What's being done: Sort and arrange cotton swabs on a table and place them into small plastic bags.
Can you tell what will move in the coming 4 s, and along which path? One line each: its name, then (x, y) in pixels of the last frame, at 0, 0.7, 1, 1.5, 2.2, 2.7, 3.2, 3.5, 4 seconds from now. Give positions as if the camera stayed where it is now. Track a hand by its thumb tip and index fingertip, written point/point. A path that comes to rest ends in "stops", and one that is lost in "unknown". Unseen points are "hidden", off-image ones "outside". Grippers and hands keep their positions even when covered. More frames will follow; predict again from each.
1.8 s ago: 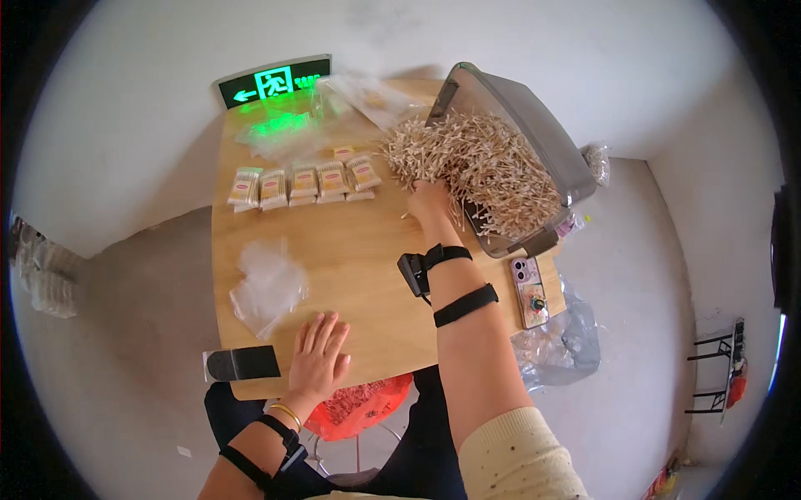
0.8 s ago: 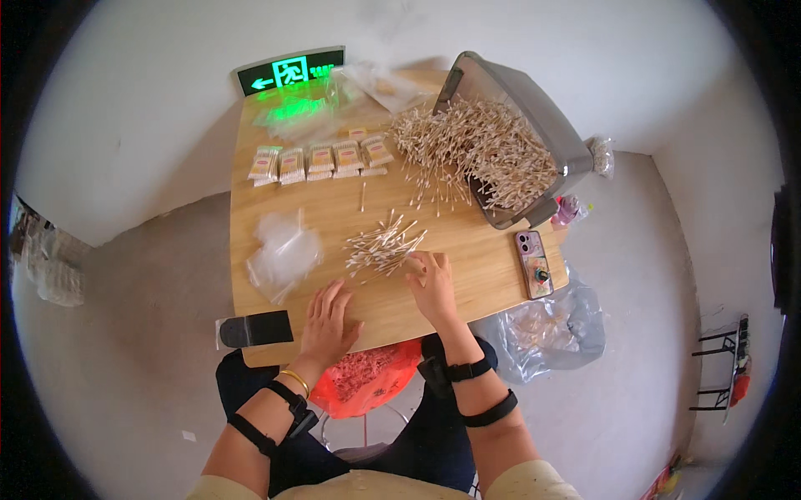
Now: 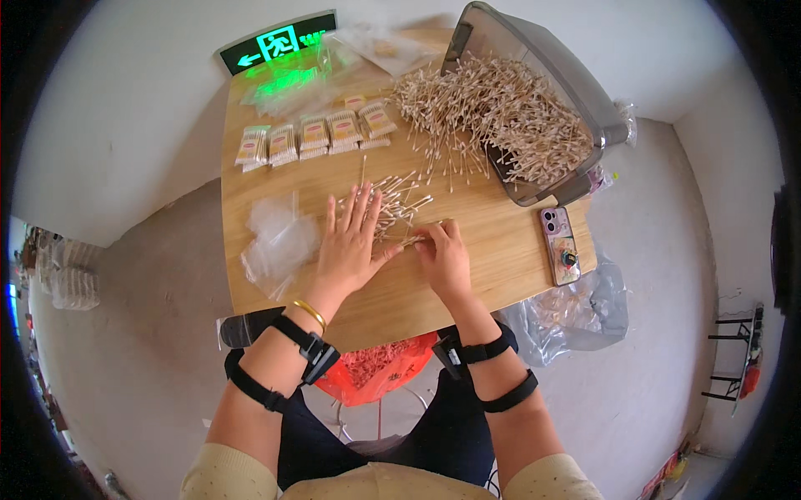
row of aligned cotton swabs: hidden (402, 284) (398, 285) (402, 284) (393, 291) (399, 282) (399, 283) (399, 283) (383, 284)
left hand: (399, 252)/(378, 195) (388, 333)/(387, 287) (397, 330)/(391, 284) (403, 329)/(402, 286) (394, 336)/(394, 295) (403, 320)/(393, 277) (382, 276)/(370, 250) (382, 264)/(371, 254) (373, 264)/(371, 259)
right hand: (419, 246)/(418, 233) (437, 261)/(435, 254) (411, 268)/(406, 260) (431, 271)/(429, 259) (402, 273)/(400, 266) (406, 249)/(411, 243) (436, 254)/(442, 252) (416, 263)/(421, 257) (398, 266)/(399, 263)

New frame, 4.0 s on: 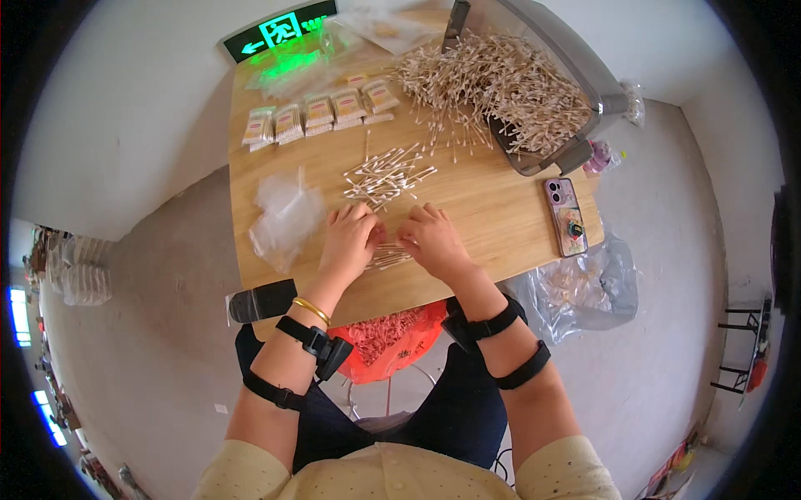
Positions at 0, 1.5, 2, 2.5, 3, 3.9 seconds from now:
left hand: (381, 237)/(378, 232) (411, 303)/(397, 254) (410, 278)/(388, 230) (397, 274)/(382, 237) (380, 249)/(376, 241) (378, 249)/(374, 239)
right hand: (406, 238)/(407, 235) (401, 230)/(398, 223) (426, 220)/(410, 208) (425, 237)/(420, 229) (420, 230)/(419, 225) (408, 227)/(407, 225)

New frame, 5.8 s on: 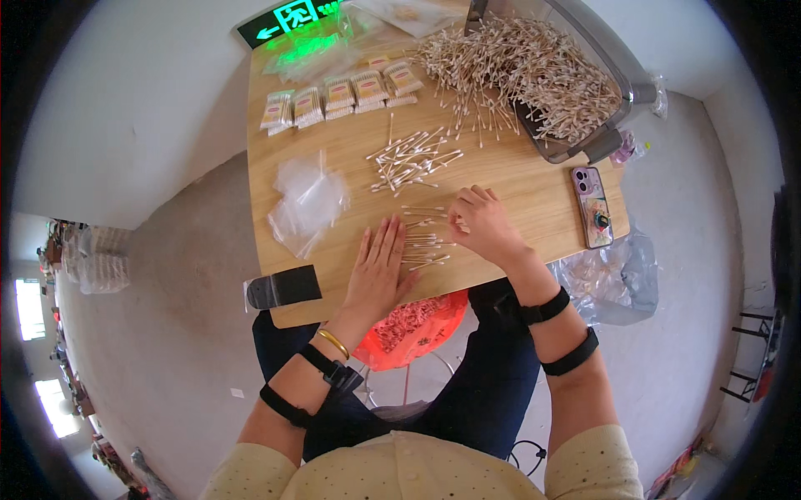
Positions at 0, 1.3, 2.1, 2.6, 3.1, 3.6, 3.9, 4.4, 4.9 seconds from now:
left hand: (418, 272)/(400, 223) (444, 269)/(430, 210) (447, 290)/(427, 237) (420, 239)/(385, 196) (401, 245)/(366, 204) (434, 274)/(414, 226) (440, 258)/(413, 209) (445, 248)/(422, 199) (454, 254)/(425, 202)
right hand: (454, 225)/(457, 220) (468, 208)/(458, 196) (467, 209)/(458, 197) (457, 207)/(449, 185) (473, 216)/(466, 196) (433, 251)/(439, 213) (449, 245)/(454, 211) (470, 253)/(471, 227) (467, 254)/(469, 229)

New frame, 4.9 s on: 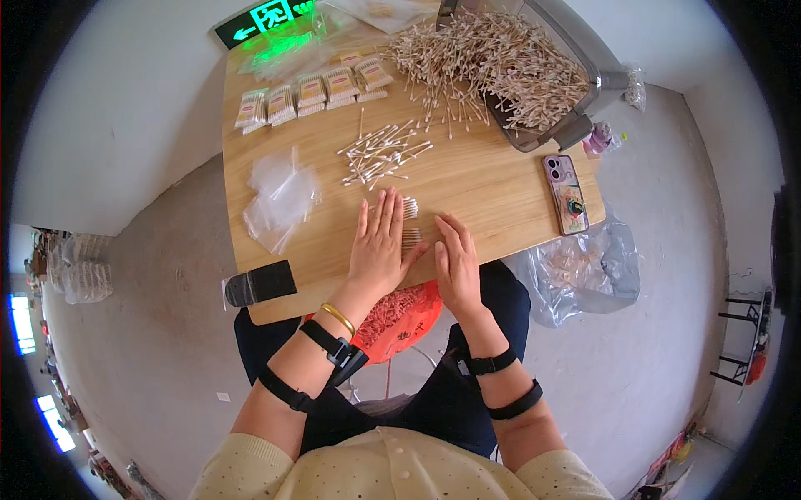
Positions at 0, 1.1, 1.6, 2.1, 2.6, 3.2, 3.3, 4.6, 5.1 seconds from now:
left hand: (426, 245)/(396, 193) (364, 250)/(349, 217) stops
right hand: (439, 244)/(440, 219) (410, 258)/(409, 244) (405, 254)/(399, 242) (405, 250)/(398, 236) (407, 254)/(403, 237) (413, 267)/(411, 256) (410, 263)/(410, 253) (417, 248)/(417, 241) (417, 247)/(417, 240)

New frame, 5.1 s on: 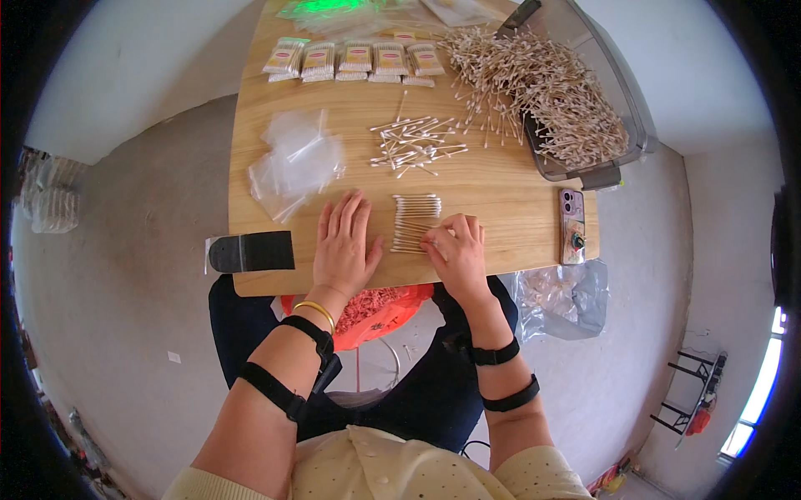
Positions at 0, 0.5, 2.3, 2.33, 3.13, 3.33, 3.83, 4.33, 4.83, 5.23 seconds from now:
row of aligned cotton swabs: (414, 224) (415, 224) (414, 229) (414, 229) (413, 233) (415, 234) (418, 233) (413, 236) (406, 239) (406, 238)
right hand: (426, 246)/(429, 239) (426, 243)/(425, 235) (431, 218)/(424, 210) (431, 219)/(424, 210) (436, 219)/(421, 211) (437, 230)/(426, 214) (449, 254)/(456, 225) (428, 266)/(449, 228) (388, 265)/(420, 215) (391, 264)/(427, 215)

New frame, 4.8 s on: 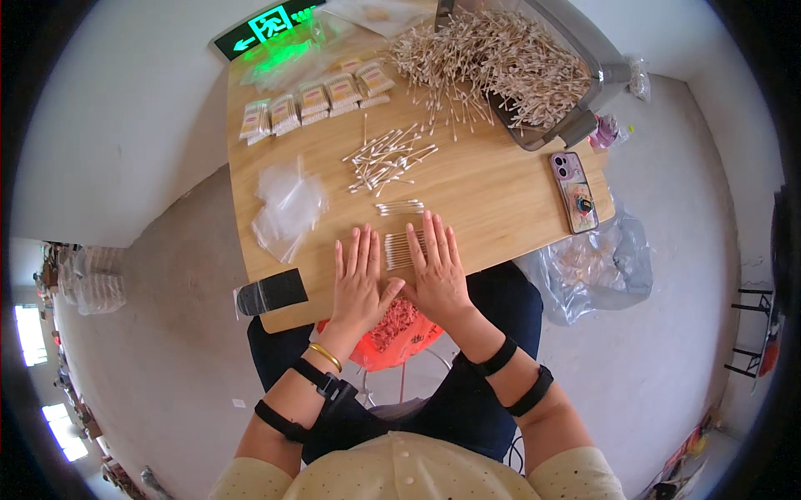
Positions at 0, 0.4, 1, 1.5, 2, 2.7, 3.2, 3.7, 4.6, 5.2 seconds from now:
row of aligned cotton swabs: (404, 250) (404, 249) (400, 249) (393, 253) (366, 262) (330, 273) stops
stack of small clear plastic bags: (289, 209) (289, 209) (289, 209) (289, 209) (301, 192) (299, 186) (290, 195) stops
clear plastic bag with yellow labels: (378, 15) (378, 15) (378, 15) (378, 15) (378, 15) (378, 15) (378, 15) (378, 15) (385, 15) outside
left hand: (404, 281)/(371, 232) (409, 280)/(374, 229) (410, 274)/(380, 226) (323, 277)/(317, 258) (310, 241)/(312, 188) (295, 220)/(282, 180) (307, 294)/(298, 277) (311, 289)/(303, 274) (321, 312)/(317, 300) (323, 311)/(318, 299)

